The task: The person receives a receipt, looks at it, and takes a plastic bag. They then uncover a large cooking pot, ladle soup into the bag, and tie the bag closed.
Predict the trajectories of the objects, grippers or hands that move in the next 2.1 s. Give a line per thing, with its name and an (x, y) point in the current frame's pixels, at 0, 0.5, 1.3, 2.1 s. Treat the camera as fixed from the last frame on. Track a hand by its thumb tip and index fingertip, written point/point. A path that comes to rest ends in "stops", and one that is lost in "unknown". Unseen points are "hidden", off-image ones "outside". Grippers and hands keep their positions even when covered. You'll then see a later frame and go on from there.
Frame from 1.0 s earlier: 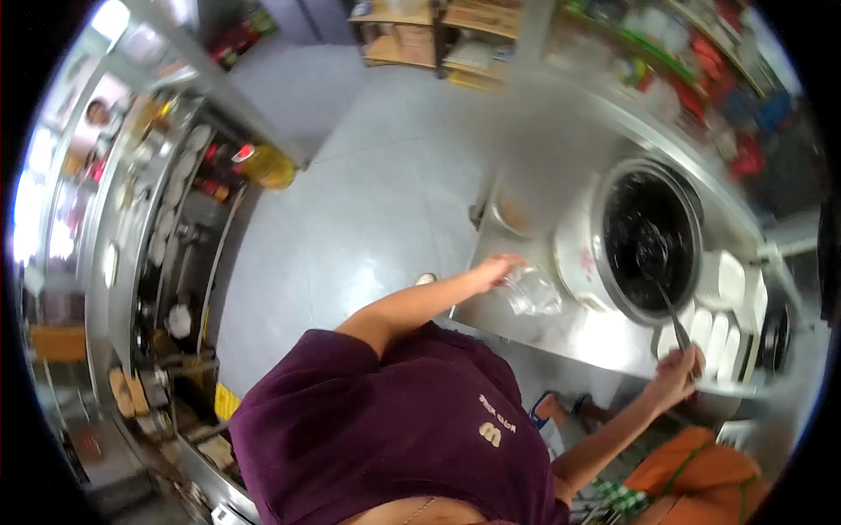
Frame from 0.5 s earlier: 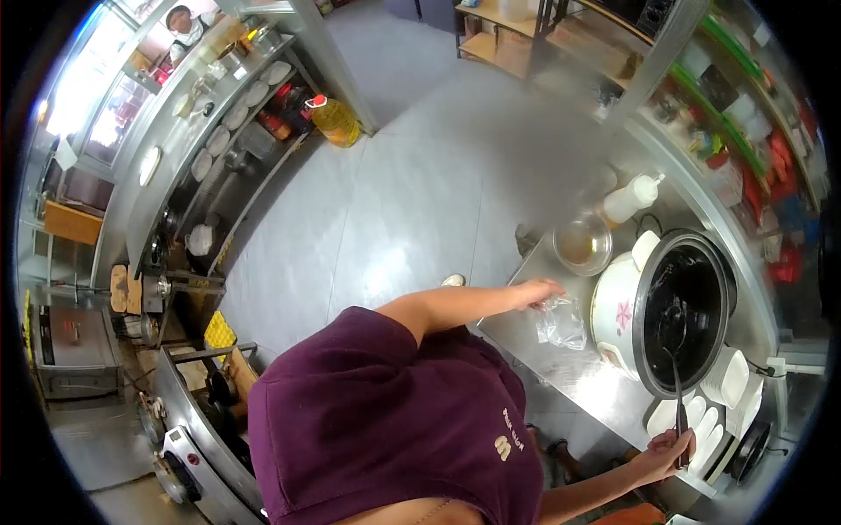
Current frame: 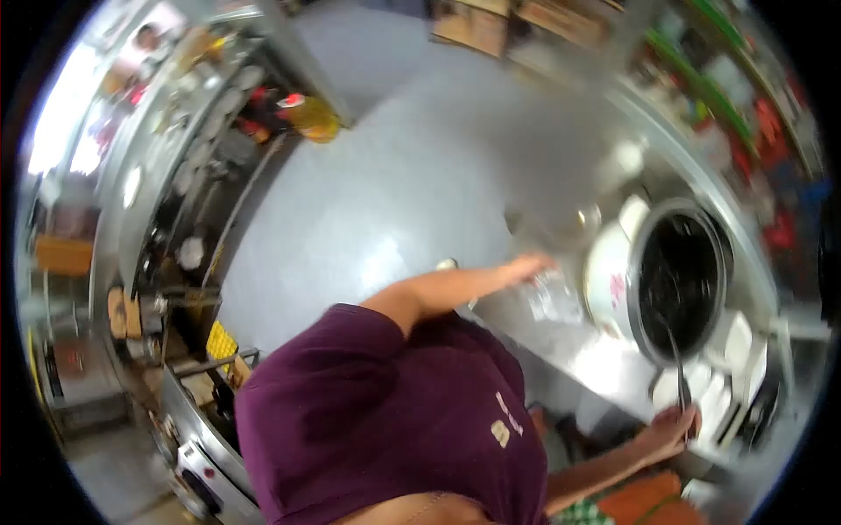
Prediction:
long metal ladle: (675, 354) (682, 382) (643, 386) (580, 327)
right hand: (695, 408)/(691, 406) (693, 429)/(694, 422) (654, 441)/(657, 433) (593, 398)/(598, 393)

